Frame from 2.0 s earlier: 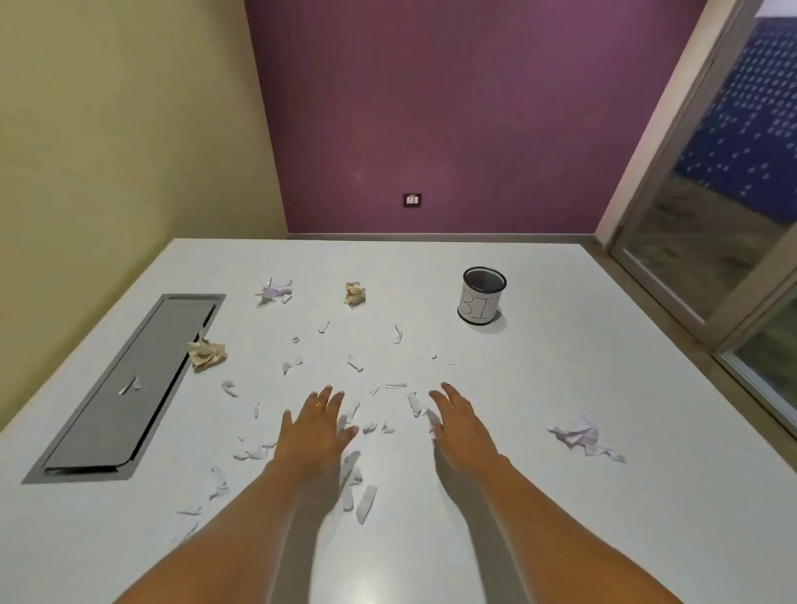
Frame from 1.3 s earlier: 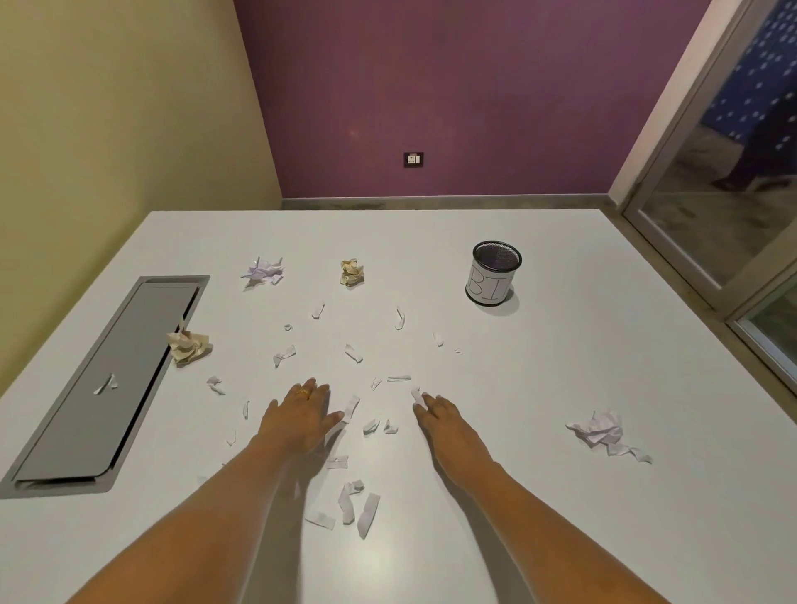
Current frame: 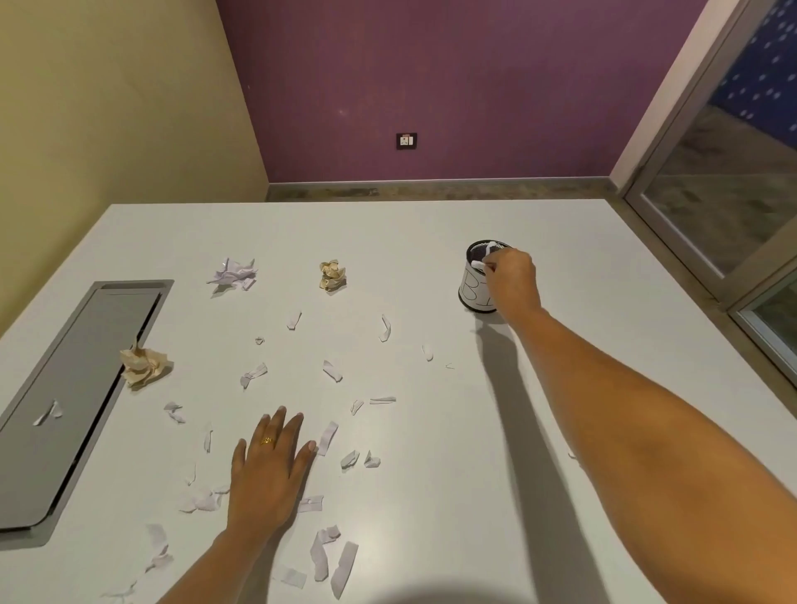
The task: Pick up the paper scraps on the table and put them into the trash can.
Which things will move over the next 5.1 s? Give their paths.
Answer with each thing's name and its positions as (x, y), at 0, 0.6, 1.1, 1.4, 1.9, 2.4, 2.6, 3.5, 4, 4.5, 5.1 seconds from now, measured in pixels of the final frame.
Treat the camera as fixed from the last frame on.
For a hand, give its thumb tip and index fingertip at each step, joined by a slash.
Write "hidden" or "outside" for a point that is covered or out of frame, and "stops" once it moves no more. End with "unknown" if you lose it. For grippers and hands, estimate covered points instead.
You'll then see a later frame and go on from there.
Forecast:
bent white paper strip: (386, 329) (386, 329) (386, 329) (386, 329) hidden hidden hidden hidden (391, 328) (398, 322) (485, 253)
left hand: (308, 442)/(298, 414) (311, 393)/(310, 373) (332, 372)/(342, 366) (329, 374)/(338, 376) (367, 292)/(387, 269) (471, 240)/(486, 237) (481, 247)/(491, 247) (392, 275)/(397, 266) (399, 333)/(392, 329) (384, 344)/(393, 339) (482, 236)/(487, 228)
right hand: (494, 266)/(489, 271) (487, 263)/(486, 266) (495, 263)/(490, 268) (484, 268)/(478, 267) (421, 363)/(416, 339) (448, 431)/(431, 404) (441, 388)/(434, 376) (450, 368)/(436, 373) (467, 303)/(455, 300) (505, 263)/(494, 258) (505, 257)/(493, 249)

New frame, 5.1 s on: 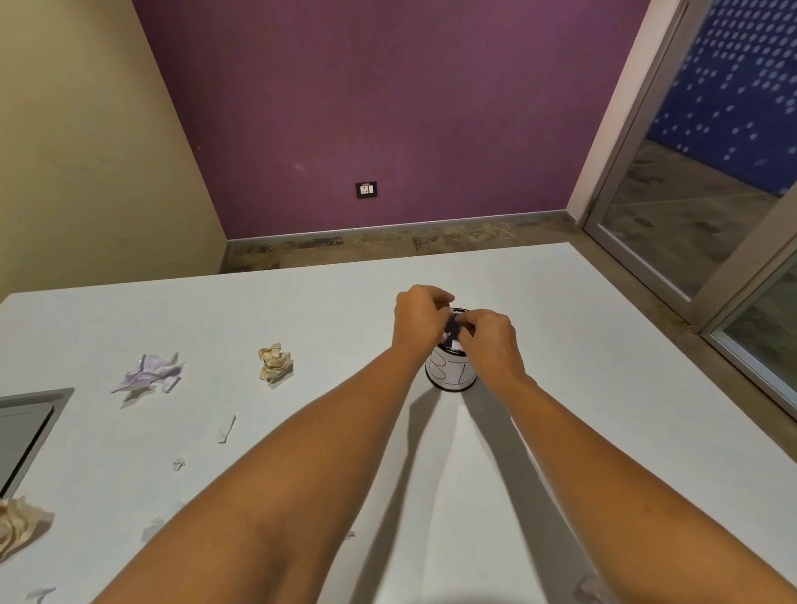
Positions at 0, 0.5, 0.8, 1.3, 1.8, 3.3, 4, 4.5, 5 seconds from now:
thin white paper strip: (350, 534) (350, 534) (350, 534) (350, 534) (374, 532) hidden hidden hidden hidden
left hand: (441, 310)/(447, 299) (341, 371)/(342, 362) (315, 458)/(316, 458) (350, 552)/(311, 522) (349, 530)/(359, 521) (396, 491)/(404, 498) (439, 335)/(450, 334) (334, 462)/(340, 451) outside
right hand: (472, 330)/(457, 320) (461, 371)/(448, 366) (444, 462)/(432, 445) (449, 497)/(453, 474) (450, 495)/(452, 470) (450, 495)/(452, 470) (451, 496)/(451, 470) (451, 509)/(449, 489) outside/(337, 572)

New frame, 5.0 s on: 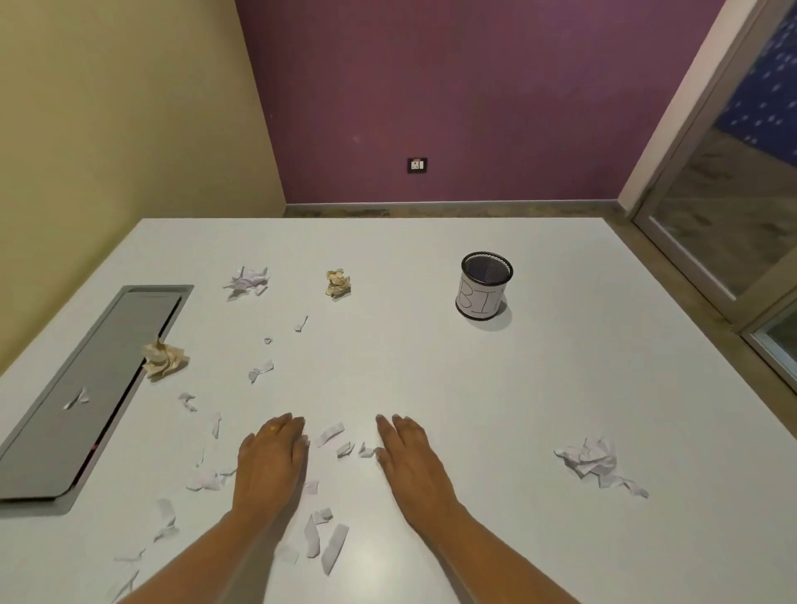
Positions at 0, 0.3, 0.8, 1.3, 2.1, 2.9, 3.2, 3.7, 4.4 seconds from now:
flat white paper strip: (330, 433) (330, 433) (330, 433) (330, 433) (330, 433) (330, 433) (298, 480) (322, 469) (466, 270)
left hand: (298, 433)/(299, 424) (290, 436)/(290, 417) (261, 432)/(259, 413) (258, 431)/(258, 422) stops
right hand: (379, 450)/(379, 411) (364, 474)/(340, 444) (377, 470)/(373, 478) (448, 330)/(444, 333) (488, 274)/(478, 276) (302, 470)/(313, 428) (306, 501)/(302, 460) (338, 464)/(332, 462) (474, 276)/(468, 275)

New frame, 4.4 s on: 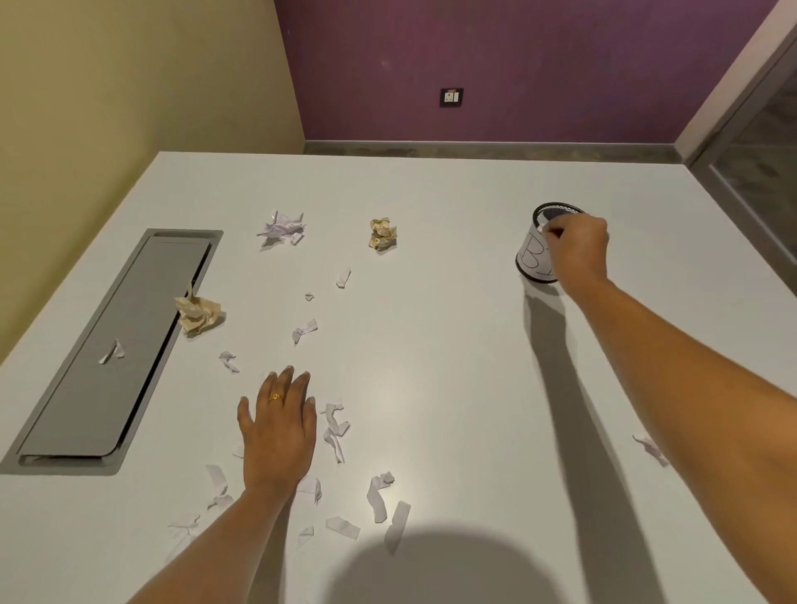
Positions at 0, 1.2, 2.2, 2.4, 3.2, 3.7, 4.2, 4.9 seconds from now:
bunch of curled white paper scraps: (334, 431) (334, 431) (355, 403) (392, 358) (547, 221) hidden hidden hidden
left hand: (308, 400)/(304, 386) (306, 399)/(304, 386) (305, 399)/(303, 386) (306, 398)/(304, 386) (305, 399)/(304, 387) (305, 398)/(304, 388) (307, 398)/(304, 389) (314, 326)/(311, 287)
right hand: (556, 233)/(546, 231) (348, 391)/(338, 385) (362, 404)/(364, 412) (398, 367)/(402, 381) (568, 226)/(552, 230) (527, 267)/(519, 267) (491, 337)/(499, 318) (492, 340)/(498, 320)

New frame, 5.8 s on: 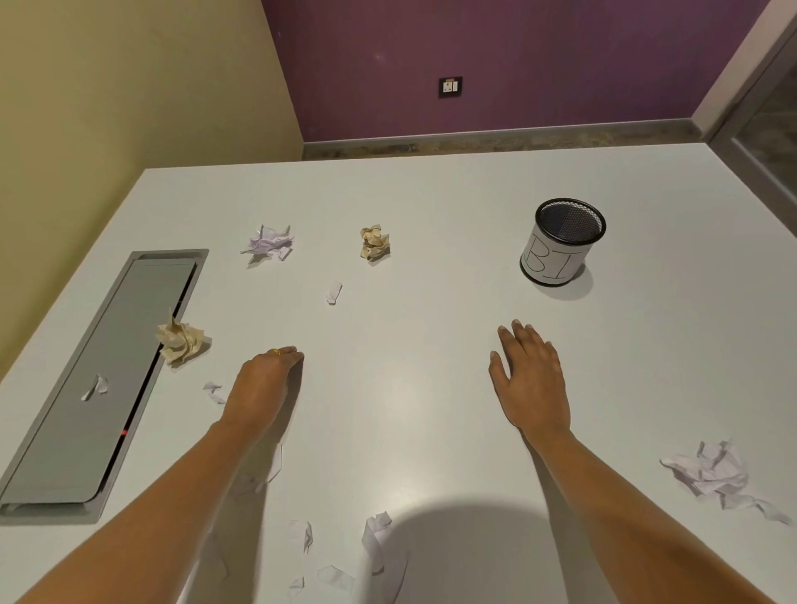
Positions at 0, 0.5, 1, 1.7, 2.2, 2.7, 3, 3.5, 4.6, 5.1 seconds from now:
left hand: (277, 367)/(294, 348) (286, 377)/(302, 374) (436, 254)/(447, 251) (561, 222)/(580, 227) (455, 254)/(463, 232) (336, 306)/(344, 282) (334, 310)/(347, 315) (443, 244)/(462, 233) (566, 231)/(582, 218) (406, 310)/(411, 294)

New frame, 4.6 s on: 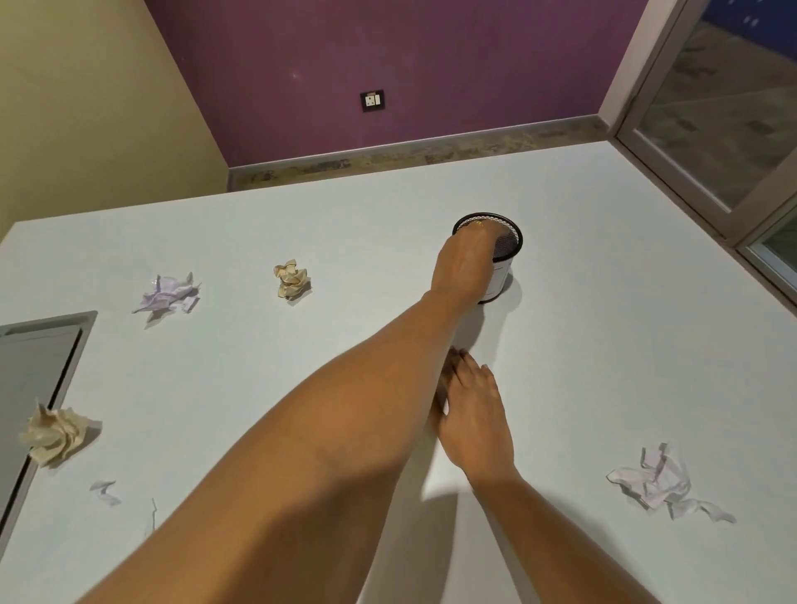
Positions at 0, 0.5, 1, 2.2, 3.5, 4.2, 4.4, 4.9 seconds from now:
crinkled white paper scrap: (105, 492) (105, 492) hidden (265, 409) hidden hidden hidden hidden
left hand: (482, 250)/(497, 233) (327, 357)/(333, 336) (182, 515)/(139, 451) (243, 412)/(264, 393) (446, 265)/(468, 232) (270, 526)/(283, 499) (256, 559)/(269, 517) (268, 581)/(264, 524)
right hand: (438, 385)/(441, 362) (432, 390)/(438, 360) (434, 389)/(442, 363) (434, 390)/(442, 363) (436, 387)/(441, 363) (395, 535)/(400, 532) outside/(331, 578) outside

